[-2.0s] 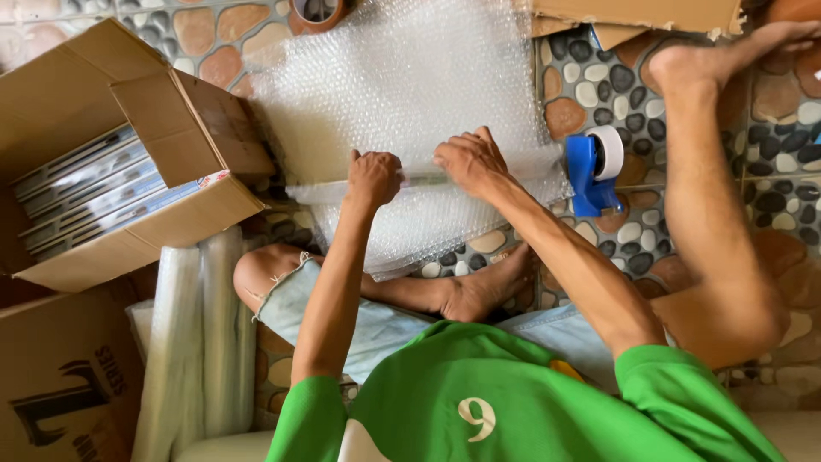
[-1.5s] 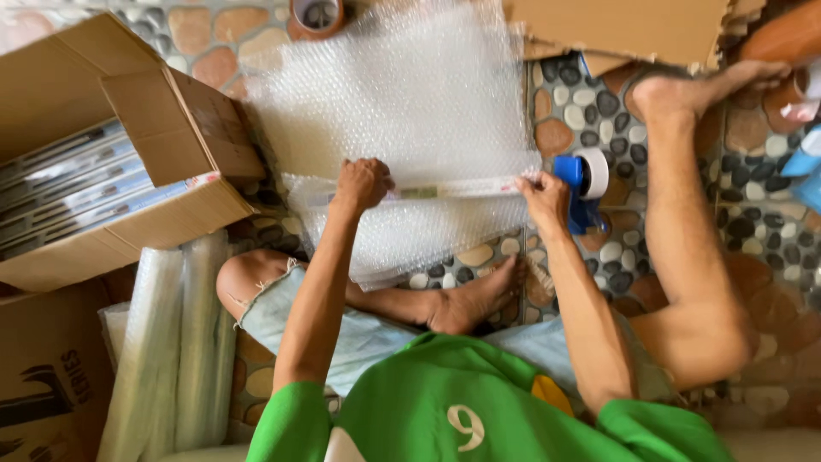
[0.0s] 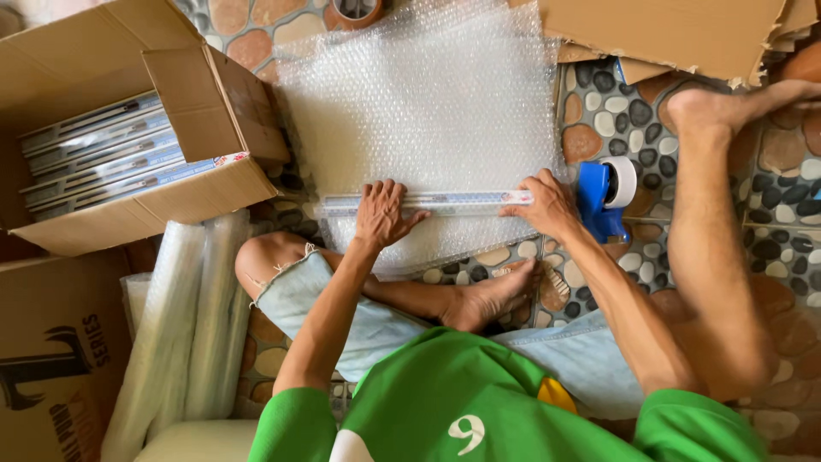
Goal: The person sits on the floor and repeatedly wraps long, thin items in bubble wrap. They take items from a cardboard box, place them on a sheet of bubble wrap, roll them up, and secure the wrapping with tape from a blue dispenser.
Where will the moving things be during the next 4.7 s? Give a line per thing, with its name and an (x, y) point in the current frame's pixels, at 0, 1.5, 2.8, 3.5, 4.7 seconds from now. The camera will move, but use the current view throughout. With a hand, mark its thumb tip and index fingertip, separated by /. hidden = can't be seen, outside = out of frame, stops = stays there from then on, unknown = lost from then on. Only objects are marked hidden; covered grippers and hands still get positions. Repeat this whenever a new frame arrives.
long thin product box: (427, 201) (434, 40) (456, 255) (397, 283) (102, 330)
bubble wrap sheet: (417, 122) (434, 34) (456, 255) (397, 283) (102, 330)
left hand: (426, 215)/(402, 195) (424, 99)/(430, 50) (463, 277)/(458, 243) (418, 309)/(423, 267) (144, 181)/(103, 159)
right hand: (500, 213)/(519, 194) (452, 85)/(447, 45) (610, 251)/(617, 254) (418, 294)/(411, 205) (446, 247)/(443, 219)

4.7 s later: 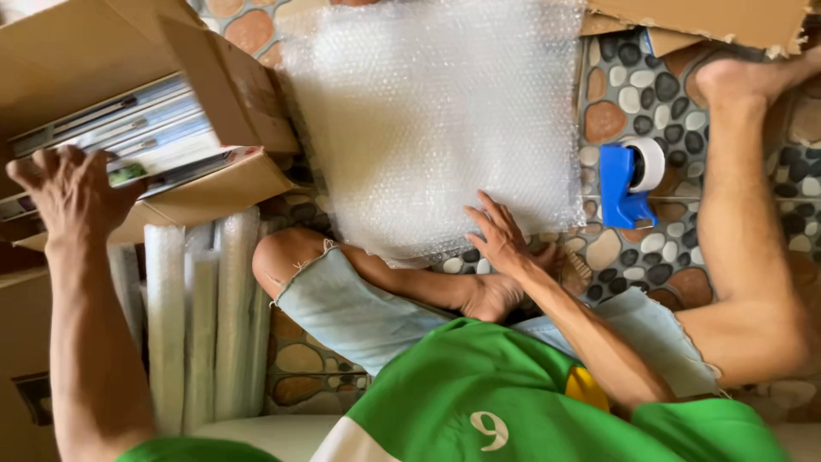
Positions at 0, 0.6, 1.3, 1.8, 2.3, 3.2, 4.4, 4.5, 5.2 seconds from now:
long thin product box: (135, 173) (437, 186) (441, 175) (459, 169) (457, 175) (456, 189) (455, 55) (448, 60) (484, 225)
bubble wrap sheet: (436, 128) (436, 128) (445, 109) (450, 115) (443, 99) (439, 107) (453, 42) (452, 50) (490, 227)
left hand: (152, 184)/(105, 161) (466, 190)/(474, 168) (459, 191)/(438, 151) (451, 184)/(446, 156) (430, 167)/(421, 157) (456, 204)/(428, 186) (463, 65)/(456, 26) (442, 80)/(451, 38) (483, 275)/(477, 245)
right hand: (469, 239)/(467, 210) (469, 237)/(460, 224) (475, 218)/(473, 220) (481, 210)/(484, 212) (500, 161)/(505, 151) (532, 207)/(550, 183) (457, 86)/(473, 33) (459, 81)/(472, 48) (649, 194)/(668, 181)

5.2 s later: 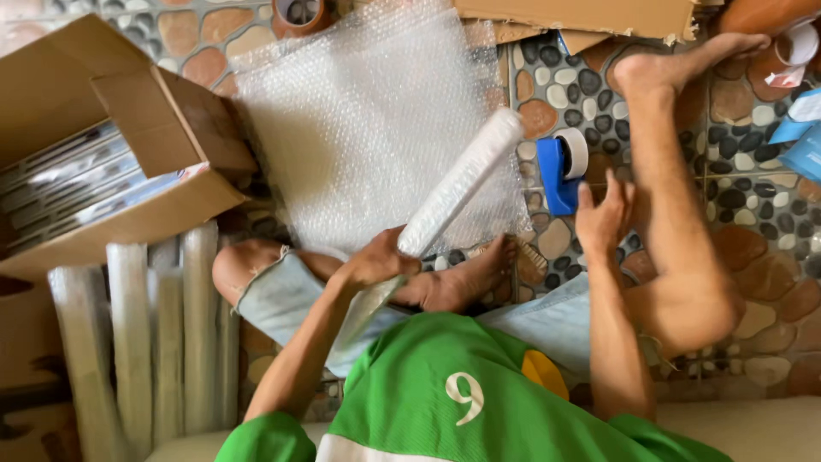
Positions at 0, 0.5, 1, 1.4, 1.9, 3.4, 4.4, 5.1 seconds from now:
long thin product box: (430, 225) (410, 226) (417, 206) (404, 209) (98, 357) stops
bubble wrap sheet: (430, 225) (410, 226) (417, 206) (404, 209) (98, 357) stops
bubble wrap sheet: (378, 135) (378, 135) (378, 135) (378, 135) (378, 135) (378, 135) (379, 119) (381, 117)
left hand: (423, 268)/(420, 242) (425, 259)/(408, 211) (427, 250)/(402, 201) (367, 284)/(361, 240) (108, 333)/(7, 334) (417, 198)/(410, 174) (393, 195)/(390, 188) (320, 179)/(306, 167)
right hand: (584, 184)/(598, 170) (589, 212)/(591, 215) (418, 217)/(442, 213) (384, 256)/(383, 210) (422, 255)/(425, 216) (432, 247)/(431, 230) (433, 166)/(435, 165) (465, 192)/(469, 180)

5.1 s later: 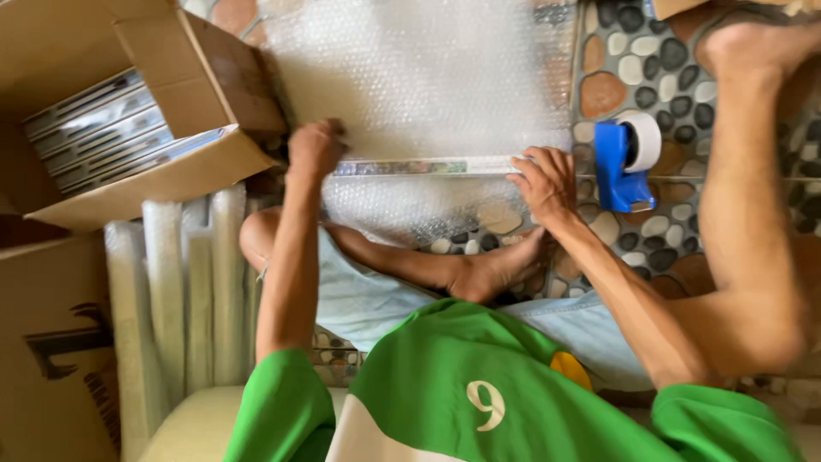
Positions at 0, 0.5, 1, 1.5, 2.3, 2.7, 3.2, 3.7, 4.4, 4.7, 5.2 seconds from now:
long thin product box: (430, 167) (442, 173) (442, 189) (445, 184) (444, 139) (442, 83) (432, 66) (418, 209) (435, 195) (438, 191) (462, 189)
bubble wrap sheet: (423, 87) (423, 96) (419, 105) (423, 99) (412, 62) (415, 34) (432, 59) (421, 210) (435, 198) (438, 194) (463, 192)
left hand: (350, 148)/(336, 135) (436, 186)/(427, 161) (441, 203)/(424, 186) (451, 187)/(423, 174) (440, 154)/(430, 134) (451, 55)/(430, 12) (421, 75)/(423, 47) (401, 231)/(401, 207) (451, 226)/(444, 206) (453, 220)/(446, 196) (481, 226)/(469, 204)
right hand: (507, 176)/(514, 164) (511, 179)/(520, 156) (510, 200)/(527, 173) (513, 195)/(533, 170) (444, 137)/(460, 101) (447, 66)/(461, 53) (425, 87)/(445, 72) (544, 190)/(550, 155) (607, 155)/(630, 149) (632, 161)/(637, 165) (481, 200)/(492, 200)

